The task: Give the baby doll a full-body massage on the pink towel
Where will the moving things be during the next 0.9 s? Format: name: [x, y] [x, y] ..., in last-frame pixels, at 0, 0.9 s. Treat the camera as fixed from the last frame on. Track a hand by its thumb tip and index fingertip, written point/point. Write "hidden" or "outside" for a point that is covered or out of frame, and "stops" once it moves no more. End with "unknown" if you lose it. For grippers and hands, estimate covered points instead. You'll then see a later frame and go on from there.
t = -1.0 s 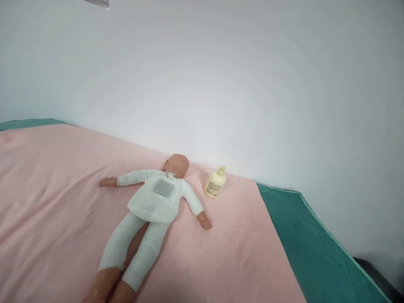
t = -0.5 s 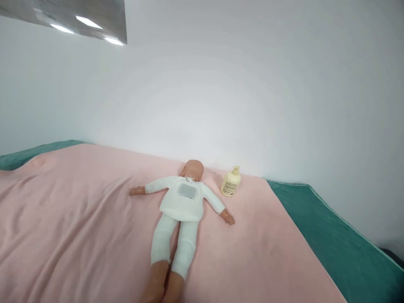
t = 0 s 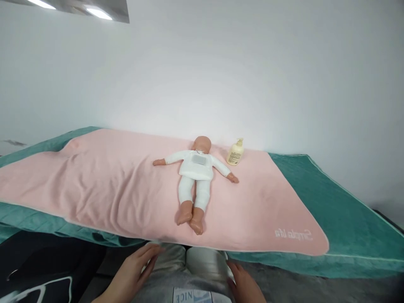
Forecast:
left hand: [155, 256]/[165, 251] [186, 227]/[192, 211]

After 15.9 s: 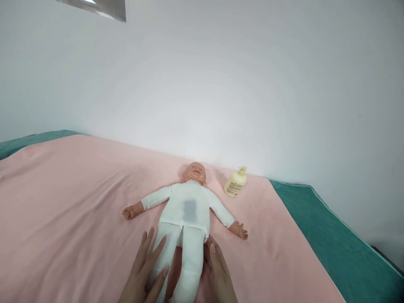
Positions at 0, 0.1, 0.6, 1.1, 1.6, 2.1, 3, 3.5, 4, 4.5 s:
baby doll in white clothes: [187, 219] [187, 219] [189, 217] [191, 207] [189, 214] stops
left hand: [164, 270]/[164, 237] [165, 258]/[166, 229] [190, 169]/[186, 166] [196, 161]/[195, 165] stops
right hand: [219, 238]/[218, 227] [219, 234]/[219, 223] [206, 167]/[208, 166] [204, 167]/[203, 167] [203, 169]/[204, 167] [204, 168]/[204, 167] [204, 168]/[204, 167] [204, 169]/[204, 167] [203, 167]/[204, 167] [205, 170]/[204, 168]

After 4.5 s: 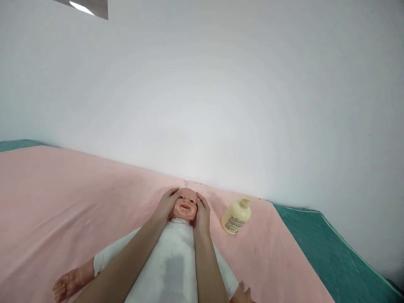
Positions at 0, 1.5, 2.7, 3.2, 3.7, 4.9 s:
baby doll in white clothes: [173, 269] [172, 270] [173, 270] [173, 272] [170, 281] [170, 278]
left hand: [184, 188]/[182, 190] [185, 189]/[182, 190] [186, 192]/[181, 190] [183, 189]/[182, 189] [180, 205]/[180, 194] [183, 212]/[178, 192]

